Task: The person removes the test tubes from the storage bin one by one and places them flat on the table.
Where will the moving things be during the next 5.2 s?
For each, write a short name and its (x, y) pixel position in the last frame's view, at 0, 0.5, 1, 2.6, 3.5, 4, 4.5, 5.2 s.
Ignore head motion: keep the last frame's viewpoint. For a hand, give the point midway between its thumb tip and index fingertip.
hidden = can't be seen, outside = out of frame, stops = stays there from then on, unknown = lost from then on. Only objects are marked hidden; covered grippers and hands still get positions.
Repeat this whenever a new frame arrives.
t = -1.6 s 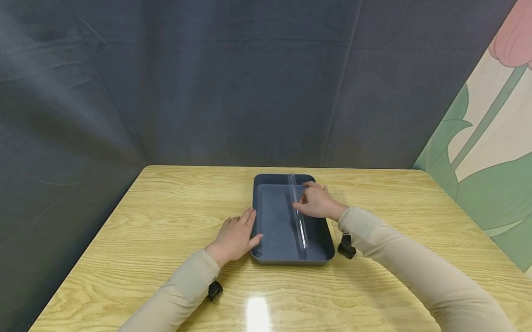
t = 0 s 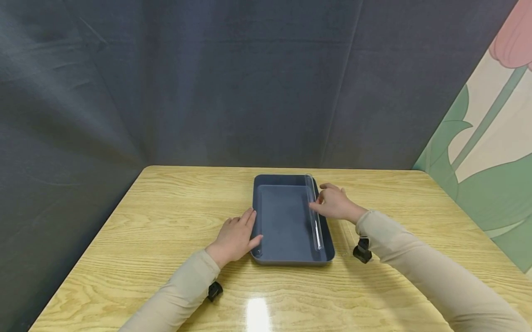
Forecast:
clear glass test tube: (314, 212) (318, 211) (324, 212) (342, 211) (355, 214) (360, 214) (362, 216) (364, 217)
right hand: (321, 209) (326, 208) (331, 209) (349, 207) (362, 208) (366, 209) (368, 209) (369, 214)

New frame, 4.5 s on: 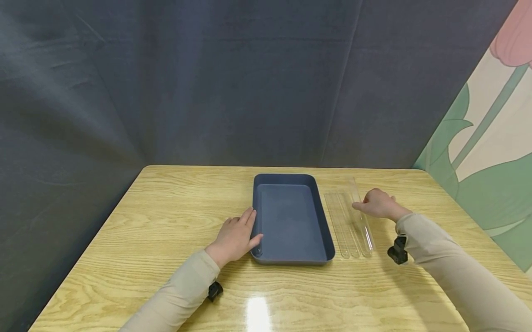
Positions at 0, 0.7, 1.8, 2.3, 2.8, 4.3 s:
right hand: (368, 208) (369, 213) (367, 218) (366, 218) (363, 212) (318, 199)

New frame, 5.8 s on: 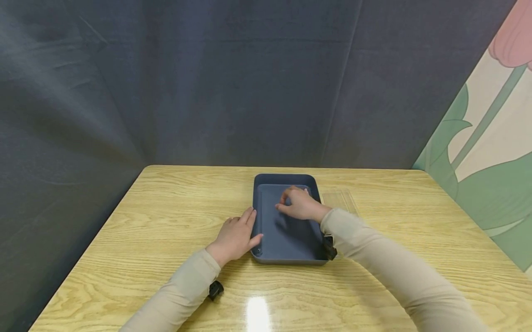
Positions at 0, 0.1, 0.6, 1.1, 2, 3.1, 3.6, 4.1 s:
clear glass test tube: (259, 220) (259, 220) (259, 220) (259, 220) (261, 221) (266, 217) (268, 213) (270, 210)
right hand: (285, 207) (284, 207) (278, 211) (270, 218) (269, 221) (273, 215) (274, 210) (277, 209)

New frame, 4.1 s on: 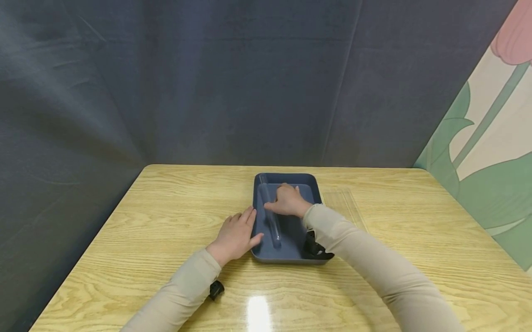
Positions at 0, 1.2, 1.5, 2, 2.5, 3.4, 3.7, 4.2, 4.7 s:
clear glass test tube: (270, 209) (276, 207) (280, 206) (285, 207) (291, 206) (300, 206) (305, 205) (309, 205) (316, 205)
right hand: (278, 209) (283, 211) (287, 210) (293, 211) (299, 210) (311, 209) (314, 208) (319, 208) (325, 207)

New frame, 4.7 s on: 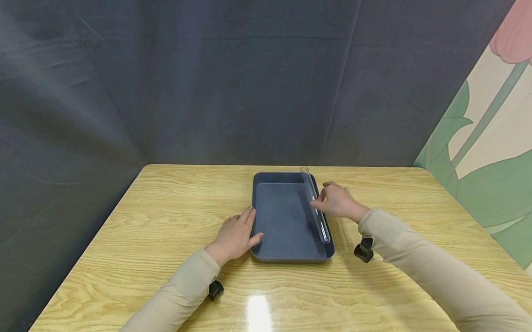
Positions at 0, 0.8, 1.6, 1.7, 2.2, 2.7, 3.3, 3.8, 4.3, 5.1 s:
clear glass test tube: (315, 205) (327, 205) (337, 206) (339, 206) (347, 206) (356, 207) (364, 208) (368, 209) (370, 213) (369, 219)
right hand: (324, 207) (335, 207) (345, 208) (346, 208) (354, 208) (362, 208) (372, 209) (375, 211) (376, 215) (376, 218)

